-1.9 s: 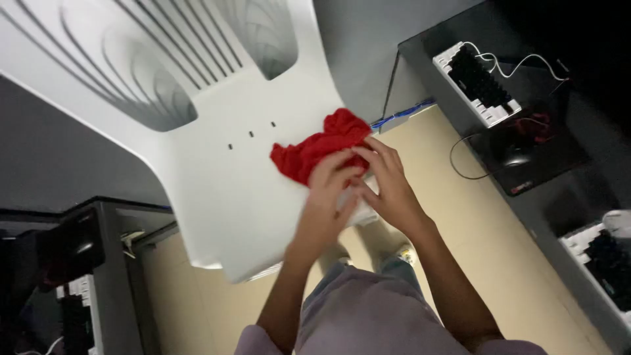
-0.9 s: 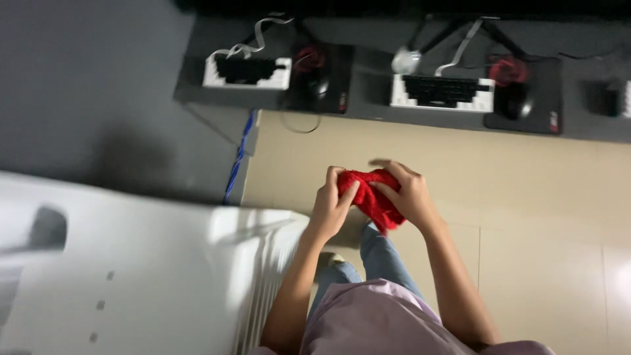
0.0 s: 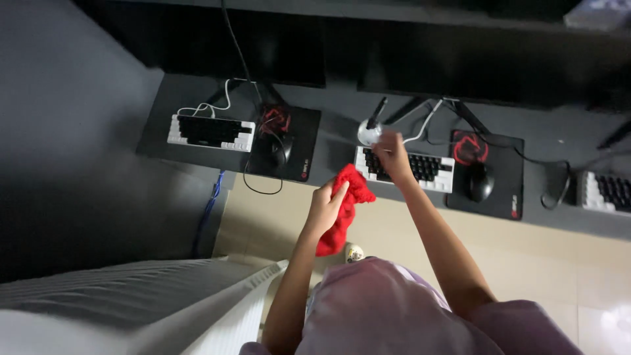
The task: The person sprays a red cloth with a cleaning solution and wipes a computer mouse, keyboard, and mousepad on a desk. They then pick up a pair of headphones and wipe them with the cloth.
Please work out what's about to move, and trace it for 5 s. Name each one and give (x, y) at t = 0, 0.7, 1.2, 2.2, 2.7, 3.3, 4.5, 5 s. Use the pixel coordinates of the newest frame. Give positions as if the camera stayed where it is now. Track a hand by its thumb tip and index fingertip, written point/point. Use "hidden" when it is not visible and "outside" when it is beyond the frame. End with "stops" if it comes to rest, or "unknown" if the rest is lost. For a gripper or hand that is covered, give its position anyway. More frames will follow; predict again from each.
red cloth: (344, 202) (339, 184) (328, 201) (313, 232) (323, 243) (320, 257) (327, 239) (329, 224)
clear spray bottle with black trigger: (371, 128) (367, 130) (365, 172) (349, 288) (349, 309) (352, 315) (366, 309) (363, 313)
left hand: (345, 183)/(343, 178) (348, 196)/(334, 171) (318, 185)/(319, 196) (304, 217)/(314, 213) (322, 237)/(320, 227) (322, 231)/(325, 230) (316, 226)/(323, 224) (310, 221)/(320, 221)
right hand: (372, 148)/(382, 133) (360, 130)/(380, 105) (362, 163)/(362, 146) (342, 271)/(338, 263) (340, 290)/(339, 283) (342, 299)/(340, 288) (363, 288)/(360, 278) (352, 290)/(353, 285)

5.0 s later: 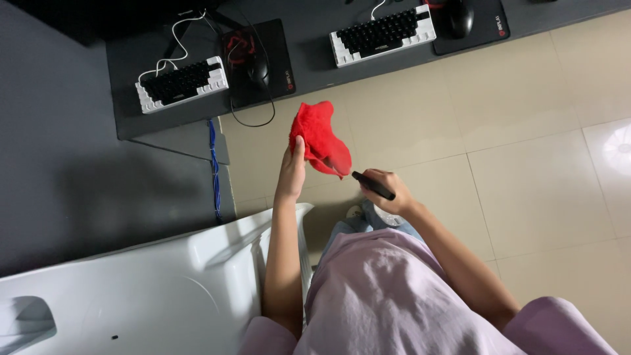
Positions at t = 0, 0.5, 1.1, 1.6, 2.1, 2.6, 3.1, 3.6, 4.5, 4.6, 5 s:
red cloth: (318, 136) (311, 138) (330, 147) (339, 137) (326, 145) (315, 127) (309, 125) (291, 99) (345, 141) (350, 155) (359, 168)
clear spray bottle with black trigger: (383, 205) (384, 201) (373, 193) (374, 179) (388, 174) (385, 193) (387, 200) (390, 200) (382, 182) (391, 181) (406, 184)
left hand: (298, 139)/(310, 139) (278, 139)/(297, 122) (290, 135)/(319, 125) (342, 156)/(340, 143) (319, 142)/(316, 127) (308, 147)/(304, 124) (301, 129)/(298, 107) (267, 99)/(275, 83) (350, 139)/(326, 107) (351, 150)/(325, 96) (348, 162)/(351, 141)
right hand: (365, 189)/(364, 184) (375, 185)/(367, 177) (371, 170)/(348, 155) (378, 148)/(364, 140) (372, 158)/(367, 141) (368, 176)/(367, 169) (375, 187)/(364, 181) (379, 183)/(375, 179) (376, 160)/(361, 138) (387, 161)/(368, 150) (402, 162)/(384, 153)

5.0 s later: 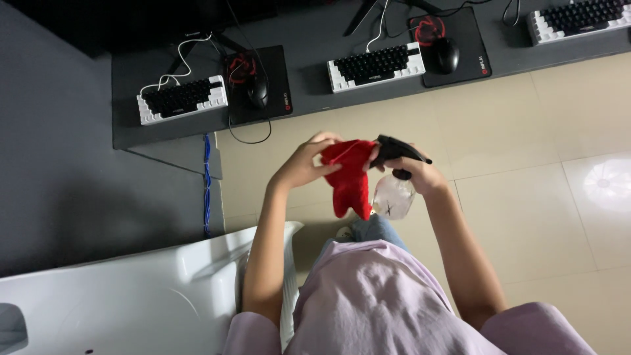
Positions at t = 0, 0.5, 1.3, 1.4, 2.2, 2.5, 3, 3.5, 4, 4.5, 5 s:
red cloth: (350, 173) (322, 153) (309, 118) (307, 116) (294, 102) (295, 104) (297, 112) (281, 105) (280, 114) (281, 104) (280, 120)
clear spray bottle with black trigger: (395, 188) (388, 195) (367, 202) (369, 202) (372, 197) (372, 203) (354, 189) (303, 109) (234, 39) (253, 98) (253, 98)
left hand: (340, 167)/(343, 146) (320, 129)/(316, 117) (288, 83)/(294, 94) (283, 78)/(285, 83) (270, 58)/(280, 80) (280, 57)/(286, 73) (287, 80)/(291, 75) (262, 87)/(270, 82) (256, 97)/(262, 95) (267, 93)/(276, 91) (242, 89)/(248, 84)
right hand: (392, 166)/(375, 158) (374, 179)/(360, 171) (361, 187)/(351, 179) (360, 184)/(357, 179) (367, 179)/(359, 172) (359, 181)/(357, 176) (354, 171)/(341, 160) (326, 124)/(324, 93) (286, 81)/(276, 38) (314, 62)/(310, 17) (310, 126)/(302, 122)

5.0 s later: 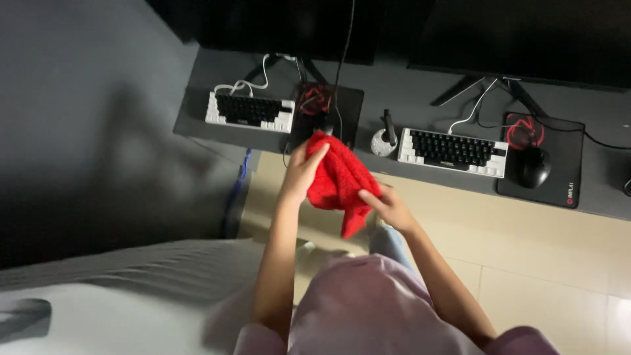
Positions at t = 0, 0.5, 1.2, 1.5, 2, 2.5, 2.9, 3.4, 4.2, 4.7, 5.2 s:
red cloth: (341, 180) (355, 202) (361, 27) (349, 39) (367, 60) (346, 129) (352, 132) (342, 181) (331, 180) (326, 201) (328, 187)
black headphone cable: (343, 57) (343, 57) (328, 114) (316, 23) (337, 119) (346, 52) (342, 59) (343, 104) (331, 91) (272, 174) (338, 225)
left hand: (325, 147)/(329, 143) (358, 148)/(356, 139) (347, 80)/(346, 55) (323, 24)/(324, 31) outside (367, 22)/outside (339, 88)/(338, 82) (344, 140)/(341, 125) (300, 185)/(275, 173) (267, 202)/(287, 199) (313, 201)/(295, 189)
right hand: (363, 194)/(355, 186) (370, 189)/(347, 188) outside outside outside (346, 102)/(339, 97) (339, 115)/(328, 99) (332, 169)/(326, 156) (325, 180)/(320, 179) (315, 205)/(308, 201) (323, 200)/(313, 194)

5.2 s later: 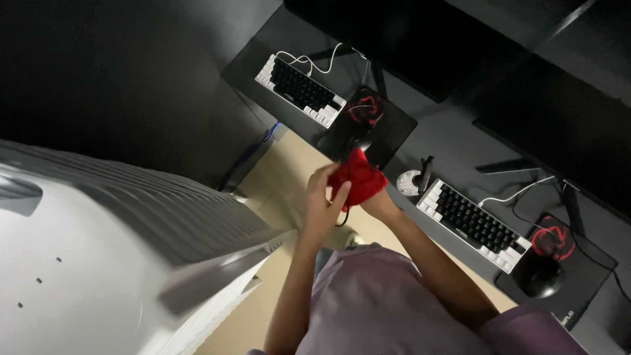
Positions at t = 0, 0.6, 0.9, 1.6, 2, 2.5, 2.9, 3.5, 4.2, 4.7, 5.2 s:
red cloth: (358, 179) (364, 175) (369, 178) (359, 175) (336, 175) (354, 159) (363, 152) (373, 158) (385, 152) (427, 178) (439, 183)
black headphone cable: (344, 217) (321, 229) (338, 215) (336, 228) (343, 224) (349, 210) (370, 209) (336, 195) (358, 208) (398, 224) (364, 234)
left hand: (348, 184)/(338, 164) (321, 174)/(328, 187) (320, 172)/(330, 174) (341, 208)/(341, 221) (330, 192)/(332, 202) (340, 158)/(342, 166) (353, 178)/(347, 187) (363, 148)/(358, 155) (359, 147)/(359, 152) (391, 154)/(394, 154) (392, 137)/(392, 123)
right hand: (347, 188)/(341, 178) (351, 185)/(342, 179) (374, 184)/(369, 177) (359, 162)/(349, 160) (347, 162)/(342, 152) (351, 152)/(345, 149) (374, 135)/(367, 123) (400, 116)/(393, 111) (419, 125)/(414, 122) (438, 180)/(447, 166) (451, 179)/(456, 165)

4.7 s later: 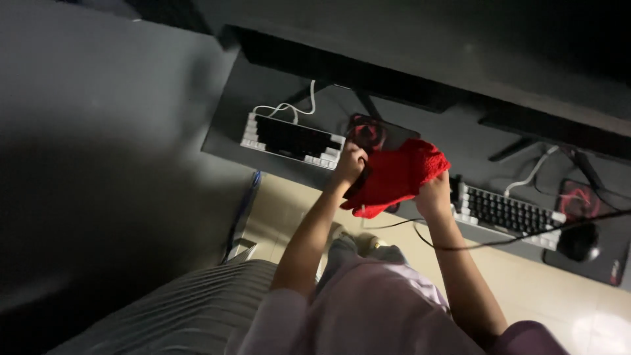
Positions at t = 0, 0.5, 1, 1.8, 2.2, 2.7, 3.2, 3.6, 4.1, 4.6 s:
red cloth: (397, 176) (409, 176) (384, 175) (379, 163) (379, 155) (374, 165) (370, 181) (373, 189) (375, 181) (382, 170)
black headphone cable: (394, 225) (374, 241) (375, 243) (383, 231) (390, 235) (387, 232) (388, 244) (384, 250) (389, 247) (391, 235)
left hand: (361, 159)/(365, 157) (357, 139)/(351, 127) (361, 148)/(354, 142) (356, 147)/(351, 146) (370, 156)/(365, 156) (354, 159)/(351, 154) (360, 149)/(361, 150) (335, 126)/(342, 124) (361, 145)/(363, 144) (359, 152)/(349, 134)
right hand: (408, 173)/(409, 156) (418, 169)/(416, 154) (392, 167)/(385, 155) (378, 137)/(373, 132) (365, 102)/(362, 102) (365, 126)/(356, 122) (371, 176)/(364, 167) (377, 191)/(373, 183) (378, 178)/(371, 166) (389, 162)/(384, 151)

